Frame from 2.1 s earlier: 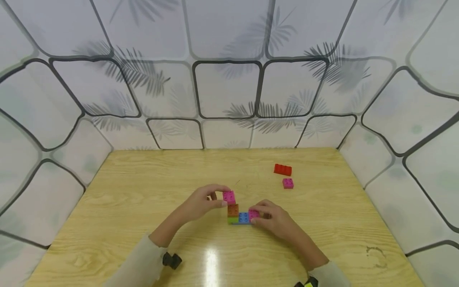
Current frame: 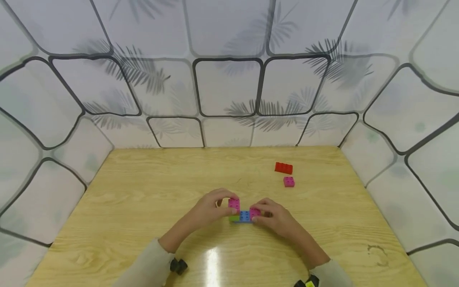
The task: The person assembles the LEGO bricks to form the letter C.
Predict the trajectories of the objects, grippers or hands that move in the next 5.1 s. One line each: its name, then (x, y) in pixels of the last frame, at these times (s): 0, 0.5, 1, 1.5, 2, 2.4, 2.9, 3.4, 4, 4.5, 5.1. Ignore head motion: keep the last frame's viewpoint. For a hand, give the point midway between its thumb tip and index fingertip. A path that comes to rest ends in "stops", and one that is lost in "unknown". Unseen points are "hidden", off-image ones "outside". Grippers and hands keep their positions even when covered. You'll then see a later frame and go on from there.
long red LEGO brick: (284, 168) (284, 168) (284, 168) (284, 168) (284, 168) (284, 168) (284, 168) (283, 167) (286, 167) (284, 167) (267, 182)
right hand: (251, 213) (251, 213) (250, 213) (251, 212) (265, 191) (285, 170) (291, 165) (285, 167) (287, 166) (286, 166) (270, 182)

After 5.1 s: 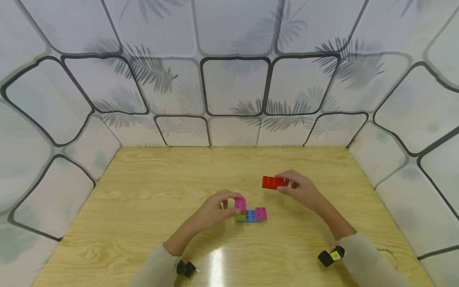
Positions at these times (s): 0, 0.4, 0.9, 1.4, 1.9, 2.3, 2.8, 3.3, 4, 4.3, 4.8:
long red LEGO brick: (273, 183) (261, 198) (255, 202) stops
right hand: (276, 182) (265, 198) (259, 202) (256, 202) (256, 201) (256, 201) (255, 202) (254, 201) (258, 202) stops

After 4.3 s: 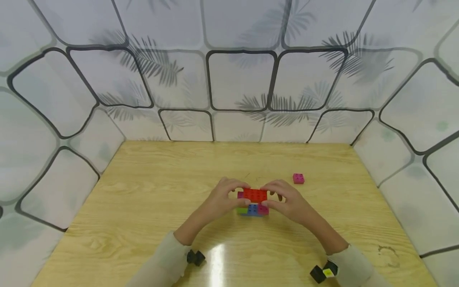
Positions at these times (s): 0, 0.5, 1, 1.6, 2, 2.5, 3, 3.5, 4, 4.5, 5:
pink square LEGO brick: (298, 179) (298, 179) (298, 179) (299, 178) (298, 178) (299, 178) (295, 185) (283, 190) (276, 196) (272, 199) (271, 200)
left hand: (251, 195) (252, 195) (252, 194) (253, 195) (252, 195) (252, 194) (252, 194) (252, 194) (252, 194) (261, 194) (264, 195)
right hand: (261, 197) (265, 196) (292, 176) (300, 176) (298, 176) (298, 178) (293, 184) (282, 191) (273, 197) (268, 201) (267, 200)

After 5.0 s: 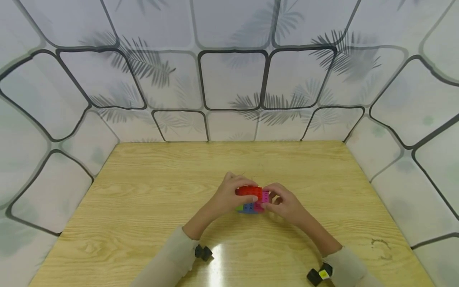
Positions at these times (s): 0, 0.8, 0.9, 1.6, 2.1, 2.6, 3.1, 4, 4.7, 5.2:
left hand: (258, 192) (258, 192) (258, 192) (258, 192) (259, 192) (260, 192) (258, 192) (256, 188) (238, 194) (238, 193)

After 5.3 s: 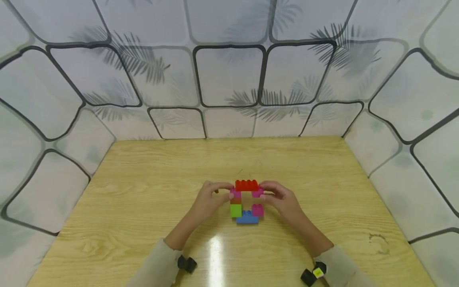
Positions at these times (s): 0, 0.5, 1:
long red LEGO brick: (247, 186) (245, 181) (241, 179)
pink square LEGO brick: (257, 193) (255, 187) (251, 184)
left hand: (235, 191) (233, 185) (230, 182)
right hand: (260, 191) (257, 186) (251, 182)

